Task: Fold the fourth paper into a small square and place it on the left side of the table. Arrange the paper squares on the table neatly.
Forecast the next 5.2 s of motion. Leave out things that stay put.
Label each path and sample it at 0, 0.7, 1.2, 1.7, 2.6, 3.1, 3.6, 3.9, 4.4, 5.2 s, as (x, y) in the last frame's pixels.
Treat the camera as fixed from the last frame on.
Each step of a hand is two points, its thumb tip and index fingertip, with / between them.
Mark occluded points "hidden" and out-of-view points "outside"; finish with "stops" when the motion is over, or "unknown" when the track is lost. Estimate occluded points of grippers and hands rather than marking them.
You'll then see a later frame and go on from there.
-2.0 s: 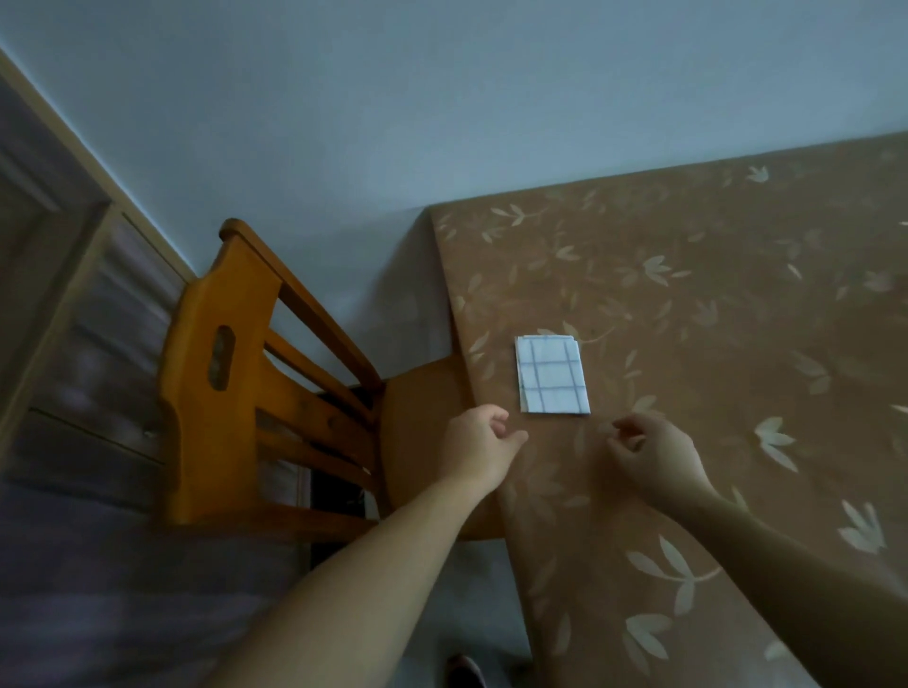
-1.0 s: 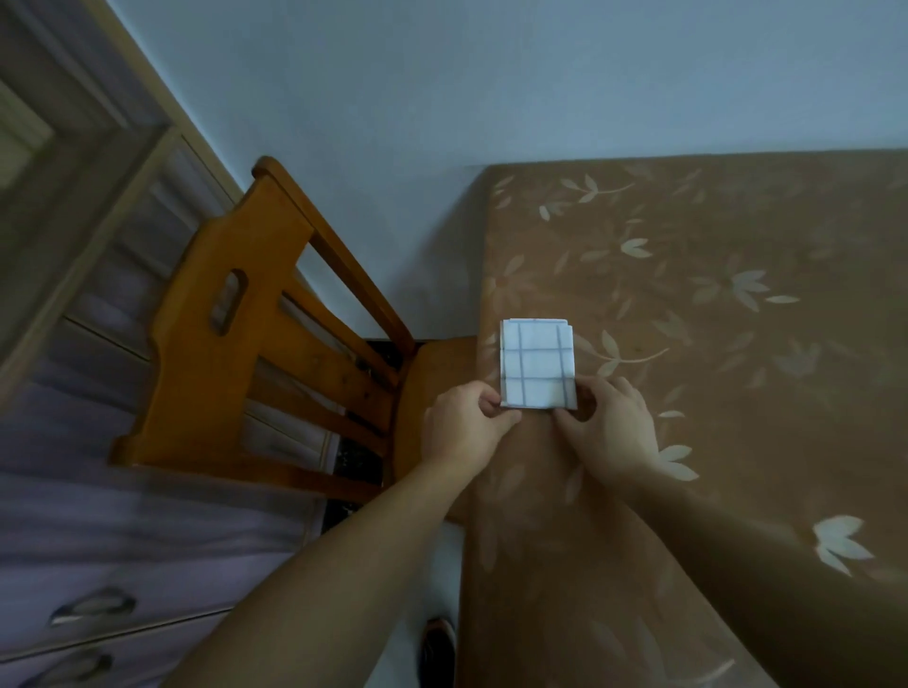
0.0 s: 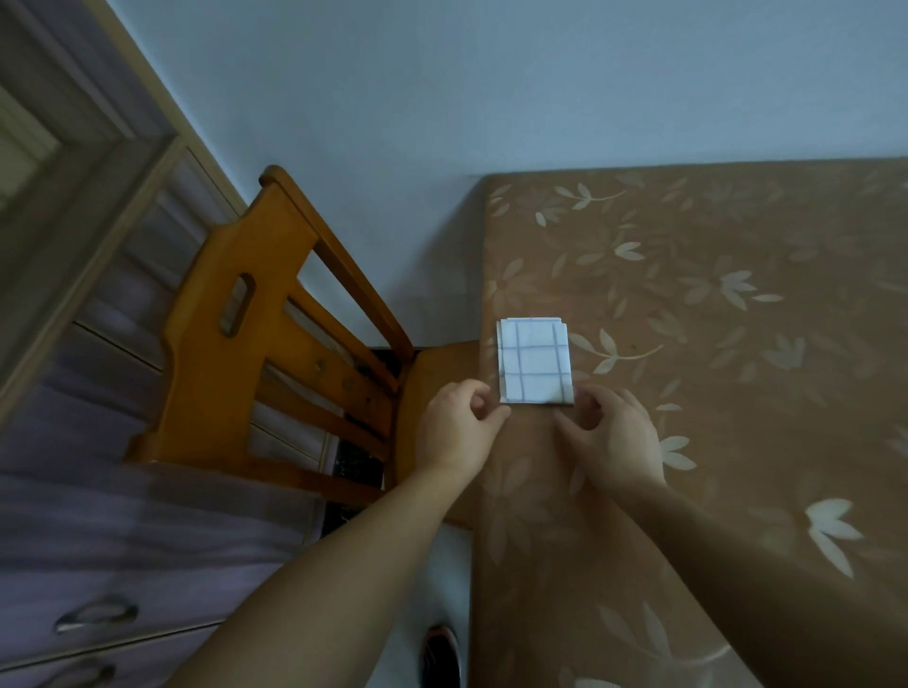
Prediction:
left hand: (506, 402)/(491, 388) (606, 672)/(567, 552) outside unknown
right hand: (559, 414)/(575, 393) outside/(882, 619) unknown

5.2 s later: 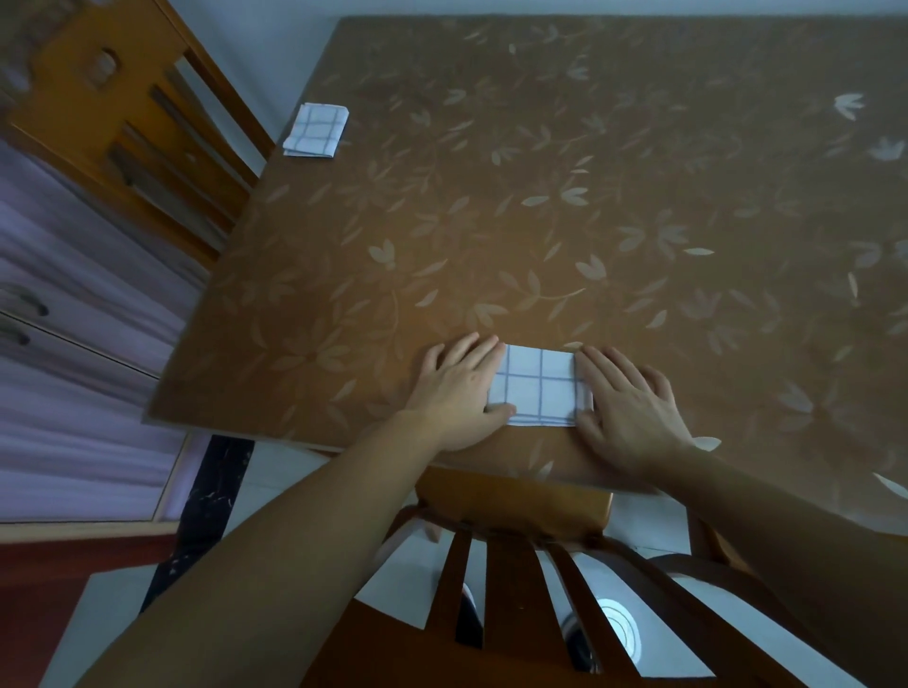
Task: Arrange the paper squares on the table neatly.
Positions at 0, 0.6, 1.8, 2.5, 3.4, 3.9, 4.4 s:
folded white napkin with pale blue grid: (538, 384) (528, 399) stops
left hand: (515, 399)/(502, 336) (498, 419)/(487, 355) outside/(745, 565) outside outside outside outside
right hand: (577, 401)/(577, 351) (566, 415)/(574, 368) outside unknown

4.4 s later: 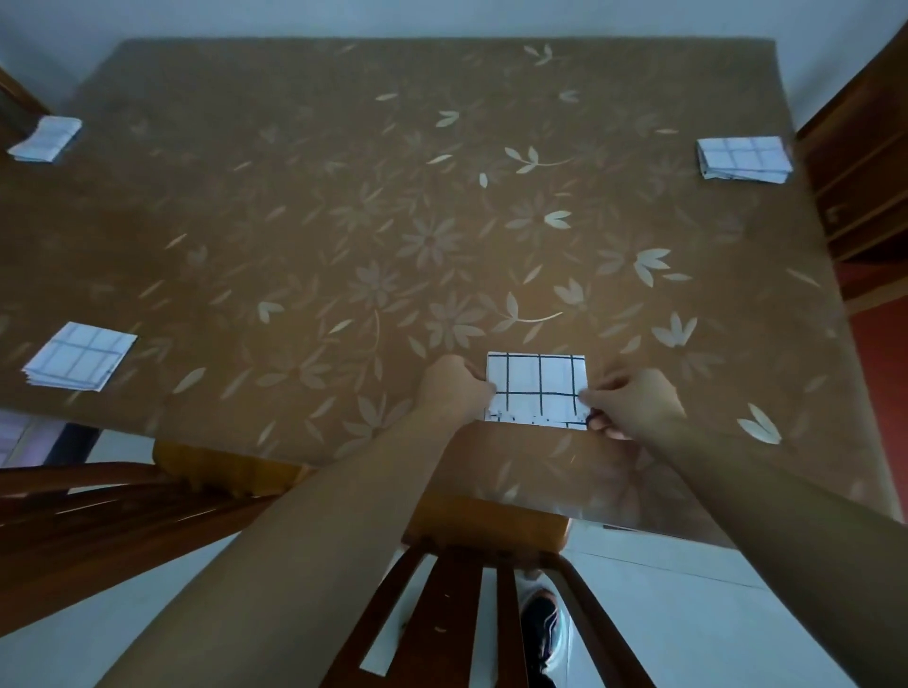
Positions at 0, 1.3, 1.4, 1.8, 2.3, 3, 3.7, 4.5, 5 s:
folded white napkin with black grid: (536, 390) (479, 427) stops
left hand: (490, 382)/(487, 385) (424, 429)/(443, 379) (417, 425)/(438, 373) (422, 425)/(438, 381) (434, 438)/(443, 380) (433, 442)/(438, 390) (485, 417)/(478, 342) outside outside
right hand: (584, 396)/(587, 399) (521, 422)/(519, 419) (516, 426)/(525, 398) (518, 411)/(511, 400) (495, 453)/(510, 399) (505, 471)/(517, 432) (750, 471)/(810, 425) outside outside

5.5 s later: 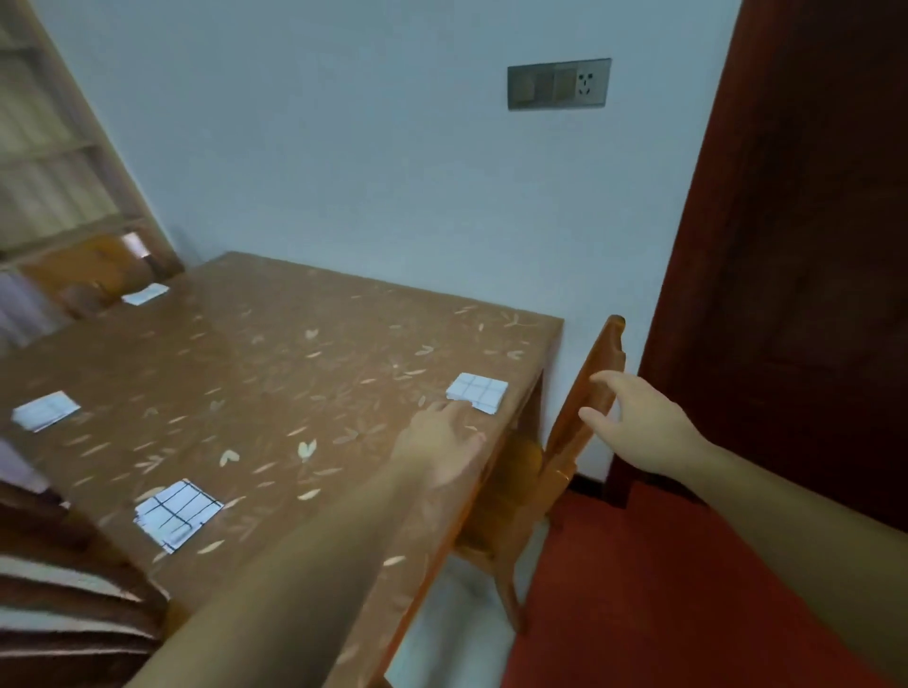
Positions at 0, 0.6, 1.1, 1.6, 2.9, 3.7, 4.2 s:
left hand: (479, 433)/(468, 400) (488, 376)/(467, 370) (469, 374)/(440, 374) (476, 389)/(476, 399) (480, 400)/(470, 401) (478, 415)/(456, 402) (473, 414)/(453, 405)
right hand: (579, 405)/(590, 372) (557, 326)/(556, 309) (508, 321)/(497, 312) (492, 355)/(484, 353) (494, 381)/(482, 379) stops

